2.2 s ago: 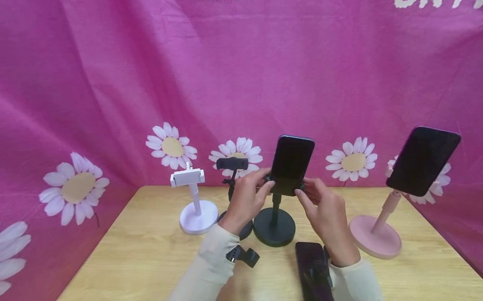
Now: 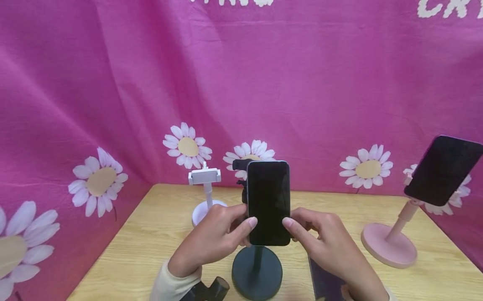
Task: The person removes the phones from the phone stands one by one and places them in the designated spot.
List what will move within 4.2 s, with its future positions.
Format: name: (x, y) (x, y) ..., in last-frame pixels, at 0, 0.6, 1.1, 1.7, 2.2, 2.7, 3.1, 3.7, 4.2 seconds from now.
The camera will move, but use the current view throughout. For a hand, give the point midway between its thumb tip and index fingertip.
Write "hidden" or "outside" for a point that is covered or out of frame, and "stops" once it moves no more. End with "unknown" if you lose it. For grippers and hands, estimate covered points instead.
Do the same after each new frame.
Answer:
blue-edged smartphone: (269, 203) (266, 200) (265, 199) (267, 199) (269, 201) (276, 205) (279, 208) (283, 208) (316, 202)
left hand: (255, 224) (255, 221) (254, 224) (253, 226) (244, 225) (246, 226) (250, 227) (253, 225) (244, 221)
right hand: (284, 222) (283, 195) (263, 186) (267, 184) (269, 185) (273, 191) (276, 191) (286, 191) (318, 183)

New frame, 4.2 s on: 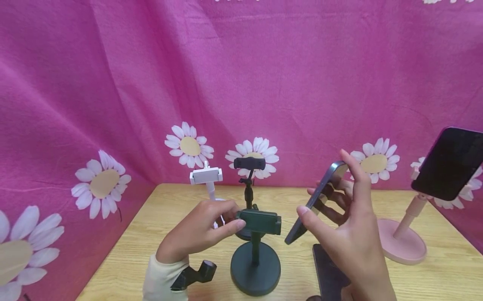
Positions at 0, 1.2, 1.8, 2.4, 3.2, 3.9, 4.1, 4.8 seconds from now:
dark green phone stand: (256, 249) (190, 235) (184, 230) (182, 228) stops
blue-edged smartphone: (316, 202) (293, 251) (299, 264) (301, 269) (304, 271) (306, 276) stops
left hand: (245, 221) (174, 209) (167, 203) (165, 199) (163, 194) (198, 180) (249, 187) (389, 192)
right hand: (319, 181) (288, 230) (293, 242) (293, 248) (295, 251) (299, 228) (313, 205) (453, 181)

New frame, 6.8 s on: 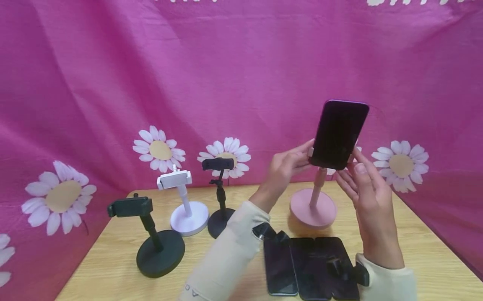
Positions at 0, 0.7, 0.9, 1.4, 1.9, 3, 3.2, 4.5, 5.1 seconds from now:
pink phone stand: (317, 188) (259, 215) (248, 229) (229, 259) (226, 264) (228, 271) stops
purple-edged smartphone: (339, 135) (266, 150) (250, 162) (228, 190) (226, 212) (226, 213) (226, 213) (223, 214) (217, 213)
left hand: (310, 145) (238, 167) (223, 180) (205, 206) (207, 222) (207, 231) stops
right hand: (352, 156) (288, 175) (271, 187) (248, 208) (242, 229) (245, 224) (245, 223) (230, 194) (213, 189)

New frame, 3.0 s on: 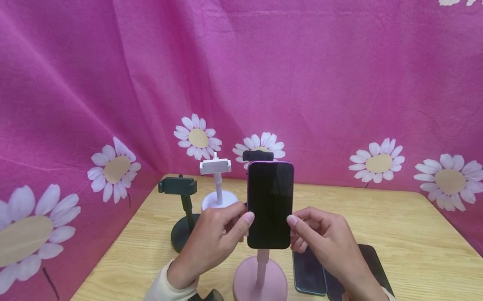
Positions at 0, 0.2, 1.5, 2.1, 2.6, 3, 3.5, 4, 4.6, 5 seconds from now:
purple-edged smartphone: (270, 205) (270, 205) (270, 205) (268, 202) (269, 202) (270, 203) (269, 205) (271, 207) (276, 215) (274, 217)
left hand: (253, 220) (253, 218) (253, 219) (252, 221) (251, 225) (247, 225) (242, 224) (241, 223) (245, 224) (246, 224)
right hand: (289, 218) (289, 217) (284, 186) (267, 179) (267, 180) (270, 179) (269, 179) (269, 181) (273, 184) (270, 186)

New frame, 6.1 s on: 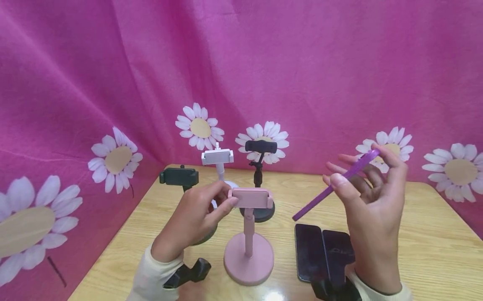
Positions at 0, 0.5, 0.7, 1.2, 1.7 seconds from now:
pink phone stand: (249, 232) (233, 220) (230, 219) stops
purple-edged smartphone: (336, 186) (293, 210) (282, 229) (280, 240) (280, 246)
left hand: (238, 199) (221, 187) (218, 184) stops
right hand: (350, 160) (291, 186) (278, 203) (274, 218) (275, 227)

